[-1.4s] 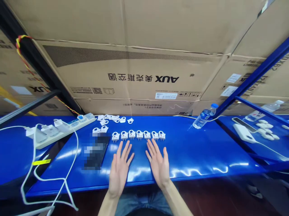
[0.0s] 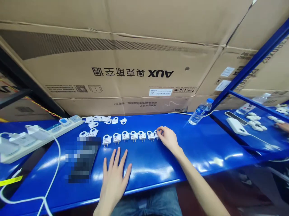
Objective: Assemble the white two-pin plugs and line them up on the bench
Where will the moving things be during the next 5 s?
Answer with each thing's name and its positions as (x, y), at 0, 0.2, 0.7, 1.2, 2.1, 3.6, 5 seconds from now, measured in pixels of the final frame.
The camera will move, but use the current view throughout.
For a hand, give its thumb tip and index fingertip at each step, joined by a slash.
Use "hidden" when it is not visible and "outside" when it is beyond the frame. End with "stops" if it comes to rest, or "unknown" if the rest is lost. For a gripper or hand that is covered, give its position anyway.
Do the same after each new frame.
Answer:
right hand: (159, 132)/(157, 131) (158, 133)/(156, 133) (157, 132)/(155, 134) (152, 133)/(149, 133) (151, 134)/(149, 135) (147, 147)/(146, 149) (143, 134)/(142, 135)

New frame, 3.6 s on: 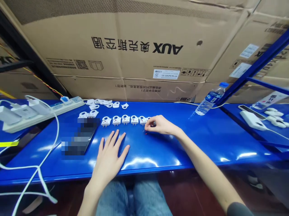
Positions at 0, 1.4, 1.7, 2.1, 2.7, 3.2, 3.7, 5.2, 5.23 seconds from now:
right hand: (146, 129)/(145, 131) (144, 118)/(142, 119) (141, 120)/(140, 122) (135, 117)/(133, 118) (136, 117)/(134, 118) (131, 115)/(128, 116) (125, 116)/(123, 117) (116, 117)/(114, 118) (116, 117)/(114, 118)

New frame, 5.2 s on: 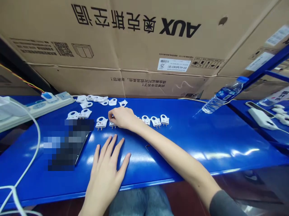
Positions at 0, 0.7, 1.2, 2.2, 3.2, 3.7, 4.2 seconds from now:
right hand: (113, 118)/(110, 119) (132, 118)/(131, 120) (100, 117)/(98, 118) (134, 125)/(132, 125) (147, 145)/(138, 136) (146, 145)/(141, 133) (146, 151)/(147, 135)

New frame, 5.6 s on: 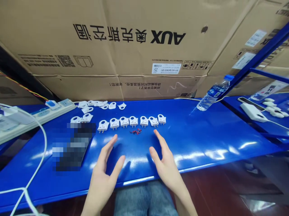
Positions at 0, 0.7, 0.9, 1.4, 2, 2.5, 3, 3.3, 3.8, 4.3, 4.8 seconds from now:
white two-pin plug: (162, 119) (162, 119) (162, 119) (162, 119) (162, 119) (162, 119) (167, 135) (140, 143) (138, 144) (138, 144) (139, 140)
left hand: (125, 153)/(117, 136) (99, 153)/(108, 135) (100, 152)/(110, 136) (113, 148)/(112, 135) (132, 152)/(125, 132) (131, 154)/(127, 139) (130, 153)/(126, 140) (131, 154)/(126, 140) (131, 153)/(128, 141) (134, 150)/(132, 141) (135, 147)/(137, 142)
right hand: (151, 146)/(155, 131) (172, 137)/(158, 125) (170, 137)/(157, 125) (161, 139)/(159, 127) (149, 150)/(148, 135) (160, 135)/(156, 123) (168, 139)/(166, 137) (145, 150)/(140, 150) (145, 135)/(141, 134) (140, 132)/(139, 131) (142, 130)/(139, 131)

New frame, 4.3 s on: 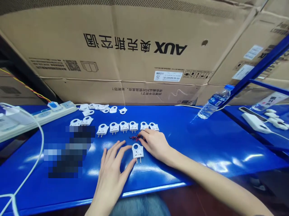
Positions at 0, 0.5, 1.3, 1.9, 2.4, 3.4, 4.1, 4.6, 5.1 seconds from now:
left hand: (132, 158)/(131, 148) (134, 154)/(136, 149) (134, 154)/(133, 151) (134, 155)/(133, 152) (132, 154)/(127, 144) (136, 157)/(129, 144) (135, 155)/(127, 152) (135, 155)/(126, 154) (133, 153)/(131, 153)
right hand: (140, 138)/(139, 137) (142, 136)/(140, 137) (139, 145)/(135, 144) (136, 148)/(135, 148) (135, 148)/(134, 148) (135, 148)/(134, 149) (135, 148)/(133, 150) (135, 149)/(134, 147) (136, 160)/(133, 143)

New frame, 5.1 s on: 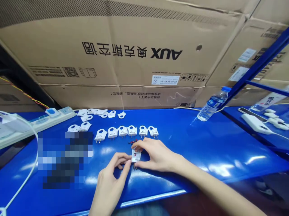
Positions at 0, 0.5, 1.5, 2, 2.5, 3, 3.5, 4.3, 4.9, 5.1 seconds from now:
white two-pin plug: (136, 154) (147, 139) (164, 128) stops
white two-pin plug: (153, 131) (153, 131) (153, 131) (145, 143) (134, 158) stops
short red wire: hidden hidden hidden hidden hidden hidden (140, 139) (133, 143) hidden hidden
left hand: (131, 159)/(129, 159) (131, 159)/(128, 155) (131, 161)/(128, 155) (133, 162)/(129, 155) (134, 164)/(134, 161) (133, 164)/(136, 162) (131, 164)/(135, 157) (131, 162)/(127, 154) (132, 163)/(130, 151) (132, 163)/(129, 151)
right hand: (135, 166)/(132, 149) (145, 146)/(144, 137) (162, 131)/(156, 119) (147, 149)/(148, 146) (140, 145)/(135, 141) (141, 145)/(140, 146) (146, 136)/(138, 135) (138, 144)/(133, 144) (137, 154)/(133, 153) (136, 155)/(133, 155)

